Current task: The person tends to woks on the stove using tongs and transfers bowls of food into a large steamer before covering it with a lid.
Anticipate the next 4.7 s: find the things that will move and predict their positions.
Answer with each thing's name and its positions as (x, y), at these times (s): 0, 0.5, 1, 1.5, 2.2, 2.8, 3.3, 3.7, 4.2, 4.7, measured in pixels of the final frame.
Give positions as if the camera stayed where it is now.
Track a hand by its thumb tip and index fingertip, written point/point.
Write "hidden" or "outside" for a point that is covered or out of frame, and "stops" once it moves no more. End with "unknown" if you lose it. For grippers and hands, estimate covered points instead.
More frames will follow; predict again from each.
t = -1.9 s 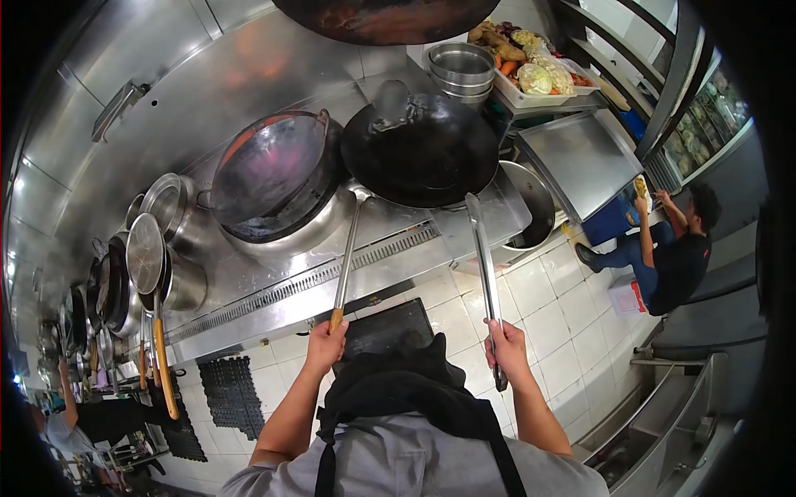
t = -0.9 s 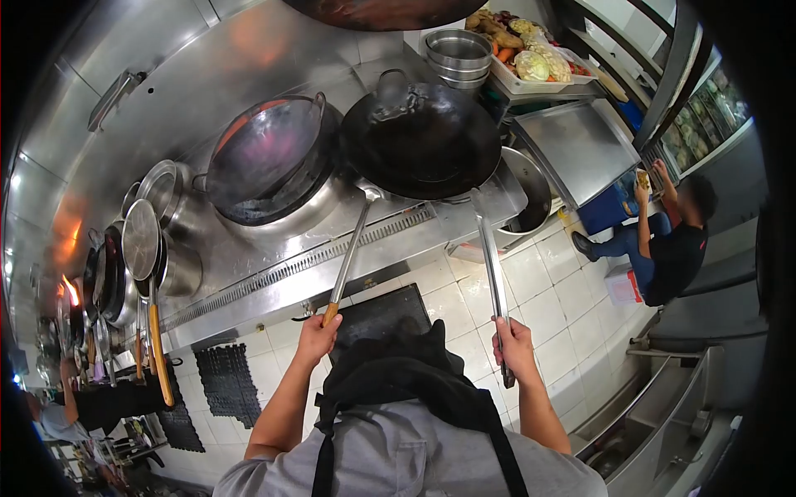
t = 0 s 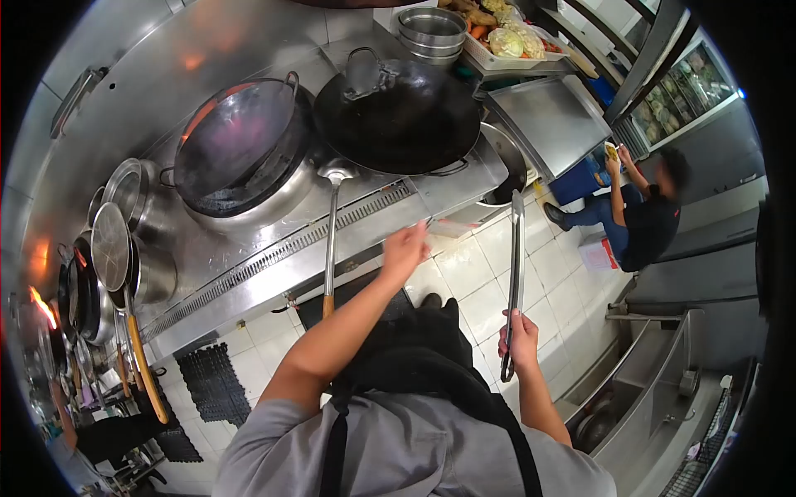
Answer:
long metal tongs: (515, 283) (547, 240) (554, 214) (553, 214) (443, 308) (395, 369) (390, 371) (373, 366) (349, 357) (345, 367)
left hand: (421, 220)/(425, 236) (449, 164)/(463, 165) (443, 174)/(456, 174) (466, 261)/(463, 265) (407, 395)/(407, 397) (440, 487)/(446, 485) (408, 478)/(418, 476) (387, 476)/(396, 474) (338, 467)/(347, 467) (329, 456)/(331, 454)
right hand: (517, 307)/(504, 312) (553, 261)/(542, 269) (563, 236)/(553, 242) (560, 244)/(556, 249) (491, 313)/(495, 304) (423, 364)/(433, 356) (418, 368)/(424, 358) (437, 369)/(447, 364) (374, 360)/(383, 354) (363, 368)/(375, 365)

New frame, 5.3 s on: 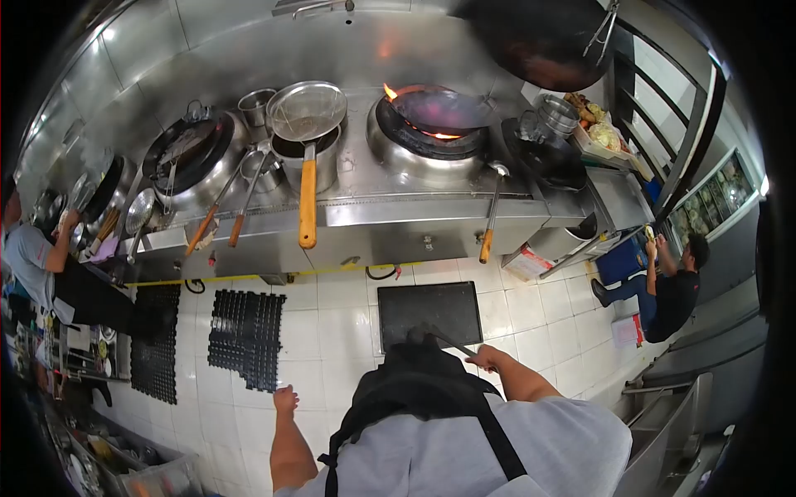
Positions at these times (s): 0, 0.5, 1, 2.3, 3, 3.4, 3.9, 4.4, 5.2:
long metal tongs: (456, 345) (466, 339) (527, 160) (541, 148) (502, 155) (487, 197) (405, 326) (348, 392) hidden
left hand: (290, 381)/(292, 387) (356, 412)/(353, 410) (304, 380)/(308, 385) (376, 366)/(373, 371) (367, 363)/(366, 368) (371, 386)/(379, 399) (374, 439)/(378, 441) outside outside
right hand: (464, 358)/(482, 363) (487, 356)/(498, 354) (537, 184)/(542, 193) (551, 163)/(557, 172) (517, 183)/(518, 185) (491, 232)/(494, 234) (433, 338)/(438, 333) (382, 377)/(381, 367) outside

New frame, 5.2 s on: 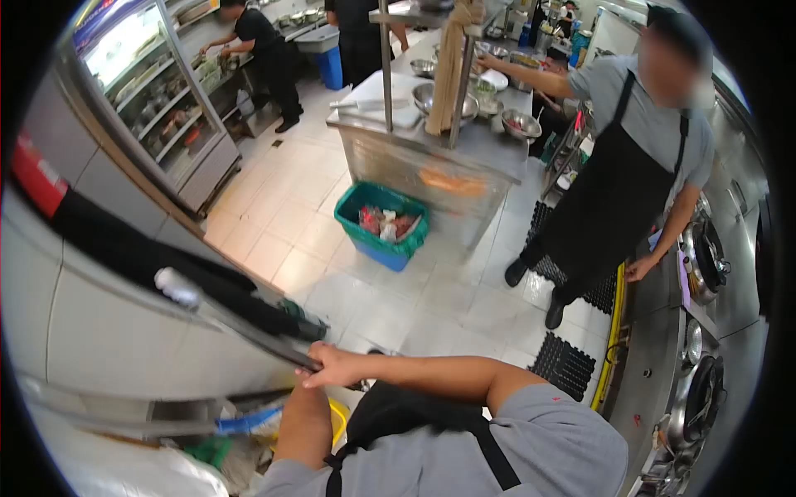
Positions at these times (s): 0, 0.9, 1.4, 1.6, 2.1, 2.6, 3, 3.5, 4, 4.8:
long metal tongs: (249, 332) (216, 140) (226, 117) (244, 93) (330, 82) (377, 100) (395, 77) (411, 59) (422, 58) (417, 35)
left hand: (335, 346)/(328, 349) (283, 181)/(279, 188) (270, 154)/(266, 160) (290, 128)/(286, 133) (274, 128)/(270, 133) (325, 92)/(321, 98) (345, 70)/(342, 73) (363, 64)/(359, 68) (379, 43)/(377, 46) (377, 34)/(375, 37)
right hand: (306, 378)/(312, 370) (247, 161)/(250, 167) (235, 124)/(242, 127) (253, 101)/(257, 102) (329, 91)/(334, 95) (370, 104)/(375, 109) (392, 81)/(396, 84) (410, 60)/(413, 62) (422, 58)/(425, 59) (415, 35)/(416, 34)

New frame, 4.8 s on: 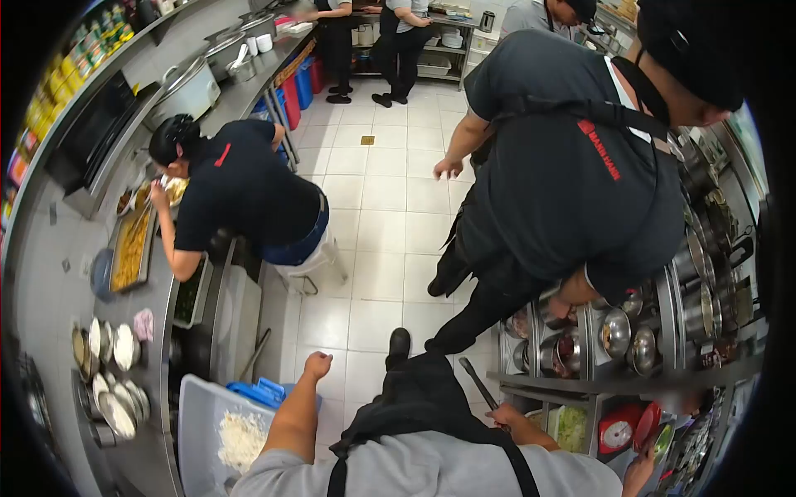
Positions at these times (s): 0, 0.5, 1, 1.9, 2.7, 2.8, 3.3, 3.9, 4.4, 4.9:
long metal tongs: (481, 386) (415, 259) (406, 140) (413, 57) (465, 31) (474, 35) (511, 31) (536, 32) (573, 64) (603, 77)
left hand: (331, 352)/(327, 357) (345, 268)/(344, 275) (396, 146)/(408, 131) (420, 58)/(415, 60) (470, 34)/(466, 34) (476, 37)/(473, 37) (515, 34)/(514, 34) (540, 32)/(541, 33) (563, 45)/(564, 47) (555, 62)/(553, 61)
right hand: (485, 411)/(495, 420) (426, 277)/(433, 283) (408, 152)/(409, 152) (418, 56)/(419, 61) (466, 22)/(466, 24) (471, 22)/(471, 24) (505, 30)/(512, 33) (533, 34)/(536, 33) (568, 62)/(569, 64) (600, 75)/(602, 77)

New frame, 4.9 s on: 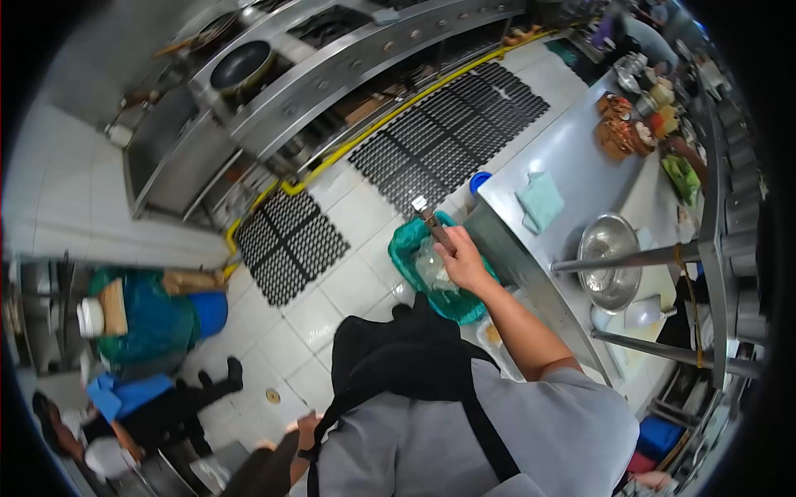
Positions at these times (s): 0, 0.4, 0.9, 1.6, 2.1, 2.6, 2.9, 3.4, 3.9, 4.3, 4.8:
long metal tongs: (435, 227) (437, 117) (610, 66) (659, 67) (666, 84) (670, 93) (669, 95) (668, 103) (667, 85) (639, 21) outside
bamboo basket of chicken feet on a white dish: (612, 108) (612, 108) (612, 108) (612, 108) (612, 108) (612, 108) (612, 108) (619, 99) (620, 88) (605, 36) outside
bamboo basket of chicken feet: (616, 138) (616, 138) (616, 138) (616, 138) (616, 138) (616, 138) (616, 138) (613, 134) (621, 126) (621, 64) (599, 15)
left hand: (314, 408)/(316, 413) (270, 264)/(268, 267) (336, 141)/(336, 144) (397, 80)/(393, 84) (462, 35)/(458, 38) (468, 40)/(464, 42) (466, 38)/(461, 40) (468, 39)/(464, 41) (493, 5)/(492, 8) outside outside
right hand: (438, 246)/(439, 231) (420, 126)/(425, 118) (593, 56)/(602, 57) (653, 59)/(659, 62) (663, 77)/(665, 81) (671, 89)/(671, 92) (667, 89)/(667, 94) (647, 89)/(643, 94) (655, 80)/(653, 81) (639, 20)/(636, 23) outside

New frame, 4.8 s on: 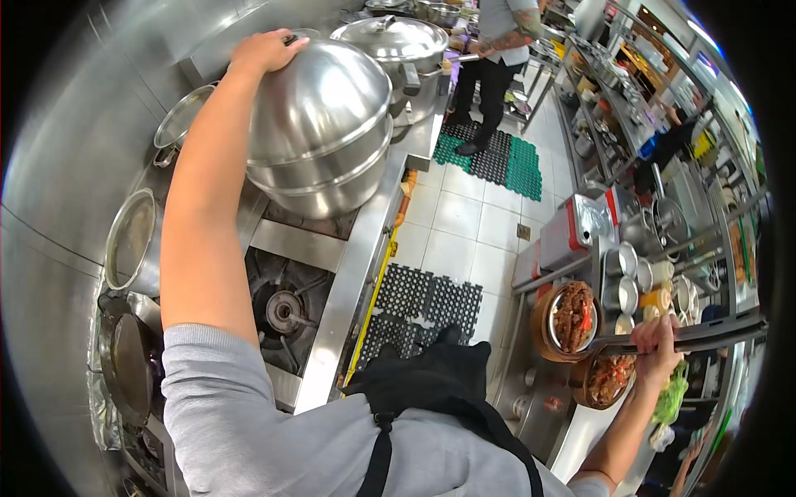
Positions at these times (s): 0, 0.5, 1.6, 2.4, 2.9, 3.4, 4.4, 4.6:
long metal tongs: (678, 338) (601, 76) (301, 18) (622, 95) (661, 478) outside (658, 483) (685, 395)
domed steel steamer lid: (317, 102) (288, 77) (169, 103) (302, 83) (337, 92) (337, 92) (316, 98) (320, 102)
bamboo basket of chicken feet on a white dish: (567, 321) (518, 147) (297, 91) hidden hidden hidden hidden hidden
bamboo basket of chicken feet: (603, 378) (578, 162) (347, 85) hidden hidden hidden hidden hidden
bamboo basket of dumplings: (614, 449) (614, 449) (614, 449) (614, 449) (614, 449) (614, 449) (603, 431) (607, 350)
left hand: (304, 37)/(285, 31) (248, 13)/(226, 23) (107, 91)/(123, 105) (268, 22)/(241, 32) (313, 33)/(288, 36) (338, 16)/(303, 35) (310, 33)/(285, 27) (312, 32)/(290, 30)
right hand: (667, 312)/(660, 333) (568, 74)/(580, 91) (285, 25)/(295, 35) (592, 83)/(600, 110) (667, 465)/(668, 458) (642, 491)/(642, 487) (668, 465)/(648, 477) (700, 374)/(679, 392)

